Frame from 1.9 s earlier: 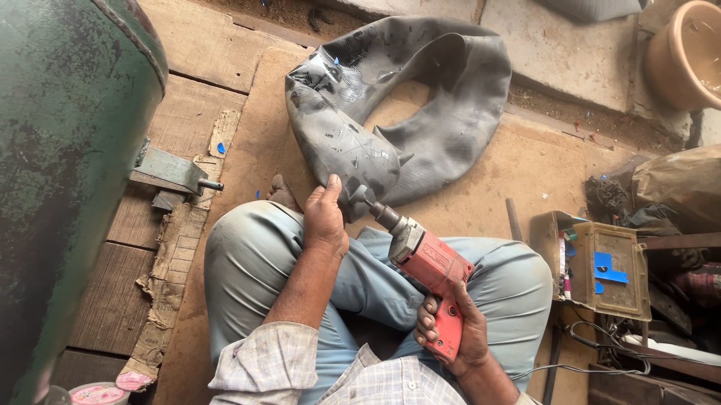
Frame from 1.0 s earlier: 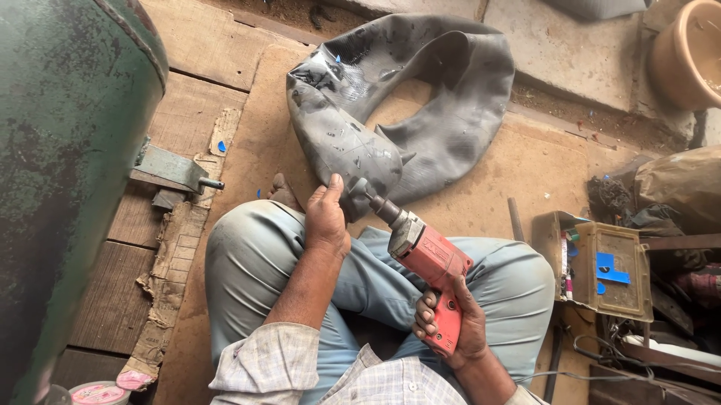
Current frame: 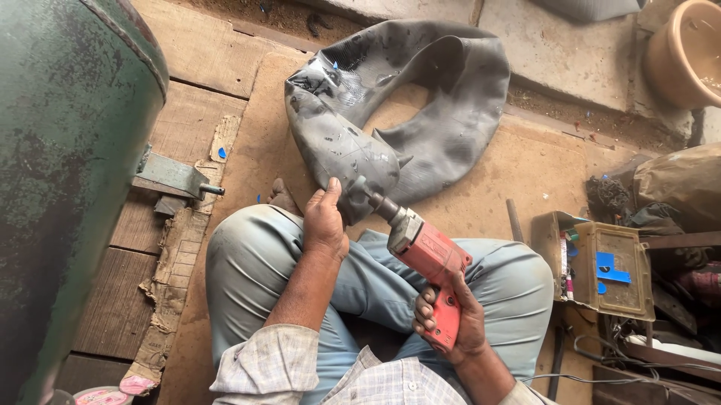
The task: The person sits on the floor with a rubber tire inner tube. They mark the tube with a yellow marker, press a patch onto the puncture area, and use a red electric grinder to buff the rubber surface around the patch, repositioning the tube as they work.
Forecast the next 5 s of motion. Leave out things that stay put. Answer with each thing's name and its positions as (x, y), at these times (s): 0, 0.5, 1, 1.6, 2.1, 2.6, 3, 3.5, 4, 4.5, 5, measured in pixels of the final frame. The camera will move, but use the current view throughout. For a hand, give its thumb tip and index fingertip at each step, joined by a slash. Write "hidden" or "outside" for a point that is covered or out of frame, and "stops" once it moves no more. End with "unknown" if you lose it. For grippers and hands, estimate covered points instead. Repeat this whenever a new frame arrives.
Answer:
red electric grinder: (428, 251) (426, 246) (429, 249) (430, 253) (423, 247) (426, 246) (447, 242) (456, 245) (429, 246) (422, 242) (419, 246)
left hand: (332, 177)/(345, 181) (332, 178)/(346, 179) (333, 177)/(347, 179) (331, 176)/(345, 179) (331, 177)/(346, 178) (330, 177)/(344, 175) (341, 178)/(331, 169) (302, 149)/(294, 149) (318, 163)/(327, 162) (330, 166)/(342, 163) (327, 167)/(342, 165)
right hand: (462, 273)/(432, 298) (459, 268)/(430, 292) (465, 271)/(433, 296) (467, 275)/(436, 300) (458, 269)/(428, 294) (463, 269)/(431, 293) (488, 271)/(447, 289) (490, 273)/(455, 292) (467, 272)/(436, 294) (460, 268)/(429, 291) (455, 270)/(425, 293)

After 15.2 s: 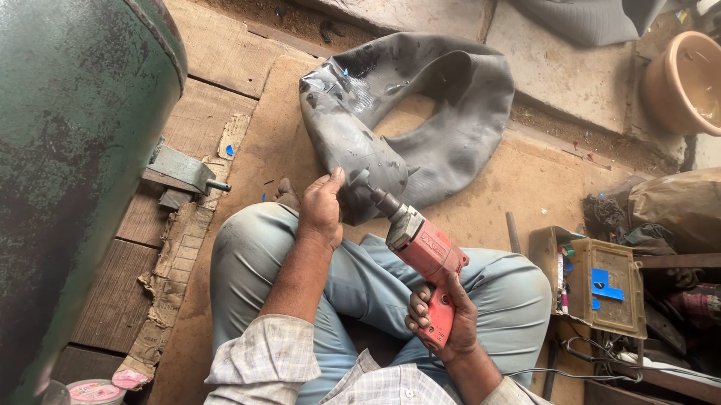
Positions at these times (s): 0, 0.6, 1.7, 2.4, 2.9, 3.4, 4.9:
red electric grinder: (426, 247) (428, 256) (433, 260) (424, 237) (427, 241) (430, 250) (434, 261)
right hand: (458, 273)/(428, 297) (460, 280)/(430, 304) (465, 284)/(436, 308) (457, 262)/(426, 286) (459, 265)/(428, 289) (462, 273)/(431, 297) (466, 287)/(437, 310)

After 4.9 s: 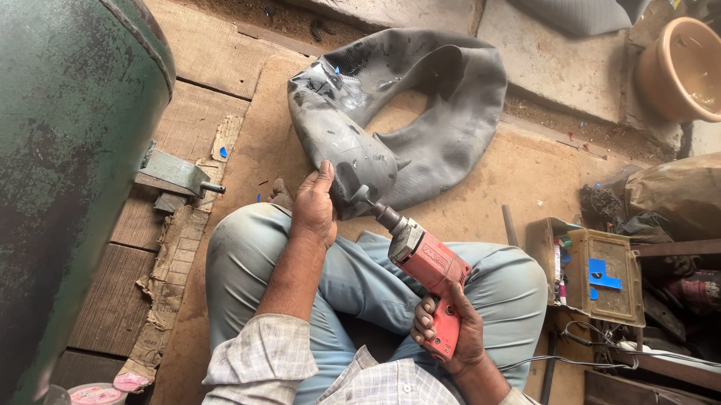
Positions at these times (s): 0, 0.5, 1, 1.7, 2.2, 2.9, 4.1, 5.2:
red electric grinder: (429, 259) (423, 255) (418, 245) (415, 238) (424, 255) (418, 243) (422, 238) (430, 260)
right hand: (461, 283)/(433, 307) (456, 279)/(427, 302) (450, 270)/(422, 294) (448, 261)/(419, 286) (456, 277)/(428, 301) (450, 268)/(422, 293) (454, 261)/(425, 285) (461, 284)/(433, 307)

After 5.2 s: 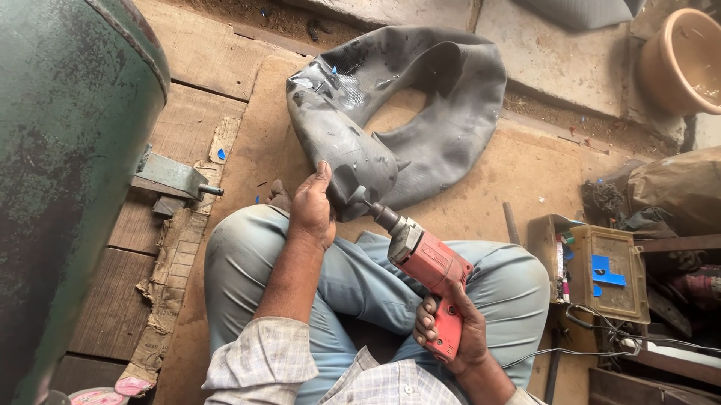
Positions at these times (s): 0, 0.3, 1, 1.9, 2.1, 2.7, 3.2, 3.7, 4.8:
red electric grinder: (429, 259) (419, 243) (433, 258) stops
right hand: (460, 283)/(433, 306) (451, 269)/(423, 294) (465, 281)/(437, 304) (458, 285)/(429, 311) stops

